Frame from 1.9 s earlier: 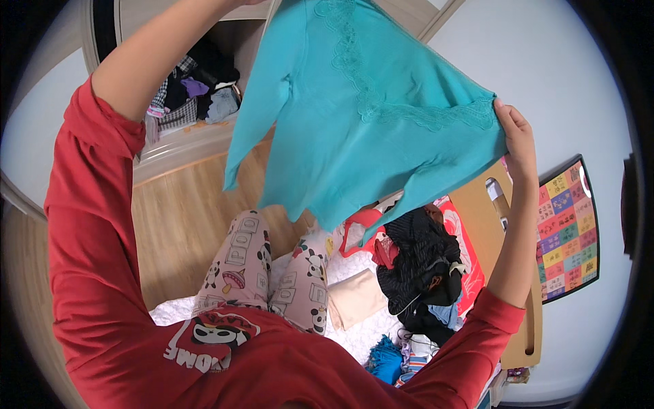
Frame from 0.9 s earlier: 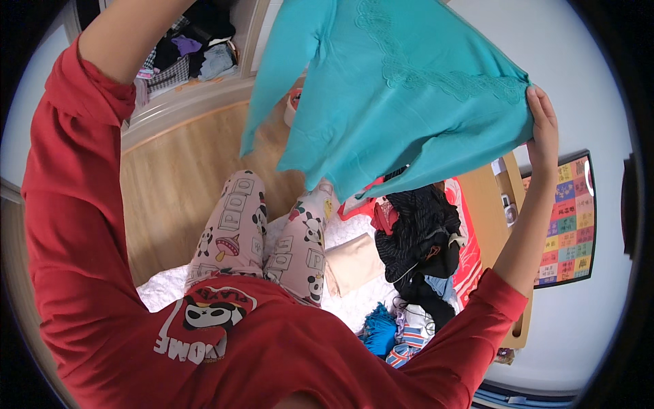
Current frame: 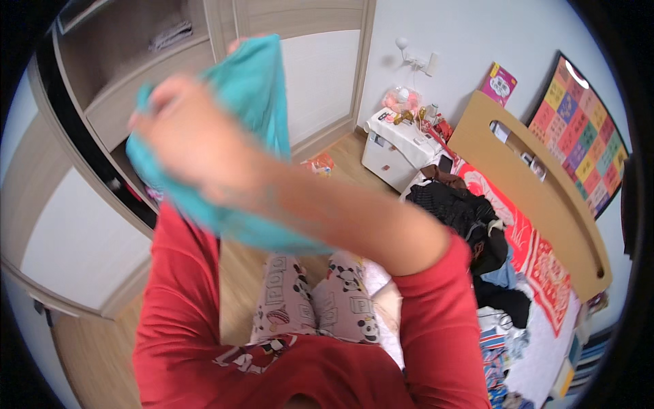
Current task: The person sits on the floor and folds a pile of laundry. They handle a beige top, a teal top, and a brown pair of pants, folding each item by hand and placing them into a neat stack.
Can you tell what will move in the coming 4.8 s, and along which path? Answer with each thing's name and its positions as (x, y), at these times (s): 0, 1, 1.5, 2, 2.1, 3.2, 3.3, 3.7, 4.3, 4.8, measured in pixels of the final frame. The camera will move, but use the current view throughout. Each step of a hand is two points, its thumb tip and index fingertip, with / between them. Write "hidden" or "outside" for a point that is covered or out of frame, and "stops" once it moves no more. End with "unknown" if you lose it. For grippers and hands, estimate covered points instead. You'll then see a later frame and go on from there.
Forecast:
teal long-sleeve top: (250, 112) (292, 169) (300, 213) (318, 219) (319, 222) (268, 160) (265, 165) (254, 176) (217, 186) (196, 184)
left hand: (257, 92)/(261, 87) (297, 85)/(306, 89) (321, 143)/(308, 143) (328, 142)/(333, 136) (329, 147)/(335, 137) (214, 23)/(242, 26) (209, 26)/(237, 29) (172, 17)/(201, 2) (116, 3)/outside (101, 14)/(122, 4)
right hand: (154, 118)/(163, 108) (143, 188)/(147, 173) (326, 154)/(321, 141) (341, 156)/(345, 147) (344, 154)/(349, 146) (270, 274)/(273, 270) (268, 276)/(272, 273) (297, 295)/(295, 288) (314, 269)/(311, 260) (295, 267)/(293, 262)

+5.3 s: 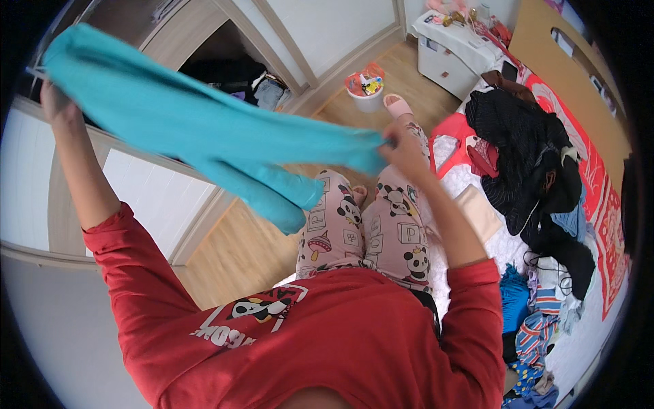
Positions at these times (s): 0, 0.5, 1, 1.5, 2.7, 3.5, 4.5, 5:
teal long-sleeve top: (194, 128) (196, 79) (258, 62) outside (401, 206) (432, 188) (438, 172) (428, 217)
left hand: (58, 59)/(71, 44) (92, 50)/(97, 46) outside outside (412, 260)/(412, 251) (532, 219)/(543, 184) (510, 248)/(514, 205) (504, 200)/(526, 189)
right hand: (386, 140)/(389, 131) (500, 27)/(496, 20) (541, 27)/(539, 24) unknown

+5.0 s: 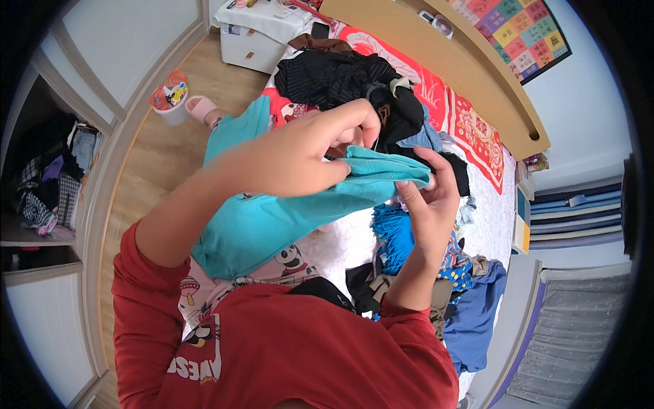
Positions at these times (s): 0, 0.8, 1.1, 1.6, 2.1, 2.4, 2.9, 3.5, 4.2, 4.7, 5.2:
teal long-sleeve top: (266, 220) (242, 233) (221, 215) (220, 201) (228, 212) (255, 210) (261, 213) (239, 222) (239, 211) (203, 219) (210, 215)
left hand: (343, 165)/(366, 144) (378, 101)/(352, 112) (219, 69)/(239, 74) (161, 123)/(174, 114) (251, 130)/(271, 109) (212, 209)/(213, 213) (214, 233)/(225, 227) (208, 275)/(195, 256) (281, 262)/(273, 240) (261, 259)/(254, 249) (248, 248)/(249, 241)
right hand: (399, 177)/(414, 160) (261, 263)/(247, 247) (261, 260)/(245, 237) (269, 257)/(255, 237) (328, 133)/(320, 121) (412, 177)/(392, 162) (425, 183)/(410, 173) (420, 187)/(406, 180) (394, 161)/(391, 164) (221, 193)/(218, 179) (232, 210)/(232, 194)

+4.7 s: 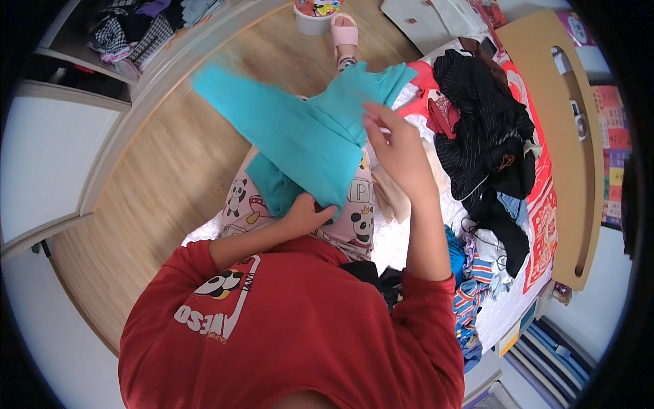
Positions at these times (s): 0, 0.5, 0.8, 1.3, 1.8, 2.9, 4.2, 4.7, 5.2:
teal long-sleeve top: (312, 138) (315, 137) (311, 139) (315, 140) (316, 143) (311, 140) (331, 133) (335, 142) (338, 145)
left hand: (335, 210)/(333, 196) (332, 193)/(333, 186) (305, 182)/(311, 180) (263, 136)/(272, 142) (226, 106)/(236, 104) (223, 101)/(232, 96) (321, 180)/(331, 165) (317, 181)/(323, 161) (312, 187)/(313, 171)
right hand: (363, 129)/(365, 113) (343, 148)/(353, 134) (343, 147)/(348, 137) (344, 153)/(351, 142) (365, 153)/(367, 145) (330, 117)/(334, 111) (368, 112)/(360, 100) (394, 128)/(398, 118) (404, 180)/(407, 171)

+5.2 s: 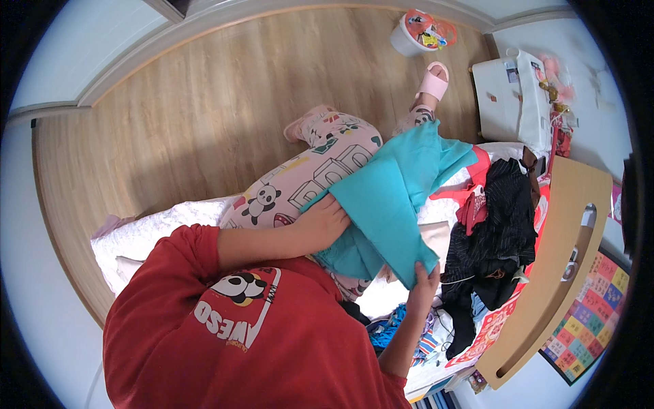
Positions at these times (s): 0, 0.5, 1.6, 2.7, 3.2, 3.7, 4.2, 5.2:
teal long-sleeve top: (383, 199) (385, 199) (392, 193) (384, 199) (384, 203) (386, 204) (381, 208) (476, 145)
left hand: (341, 226)/(349, 211) (347, 250)/(359, 242) (336, 186)/(335, 174) (340, 197)/(345, 191) (334, 177)/(331, 167) (348, 186)/(352, 169) (320, 195)/(339, 209) (457, 118)/(477, 115)
right hand: (419, 262)/(424, 252) (418, 258)/(420, 250) (391, 227)/(393, 217) (384, 246)/(378, 230) (384, 260)/(387, 247) (363, 265)/(369, 252) (392, 251)/(385, 234) (492, 175)/(488, 161)

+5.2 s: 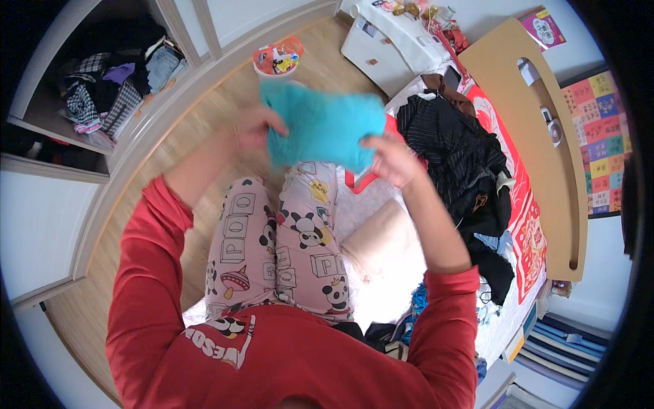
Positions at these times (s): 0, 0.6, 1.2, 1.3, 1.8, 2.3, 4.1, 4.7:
teal long-sleeve top: (324, 128) (237, 99) (272, 218) (265, 227) (264, 26) (269, 233) (273, 255) (270, 220)
left hand: (283, 128)/(307, 105) (91, 49)/(155, 21) (110, 138)/(216, 125) (100, 154)/(227, 132) outside (246, 299)/(260, 270) (253, 287)/(271, 269) (239, 230)/(239, 223)
right hand: (361, 136)/(353, 127) outside (469, 108)/(378, 76) (477, 98)/(373, 71) unknown

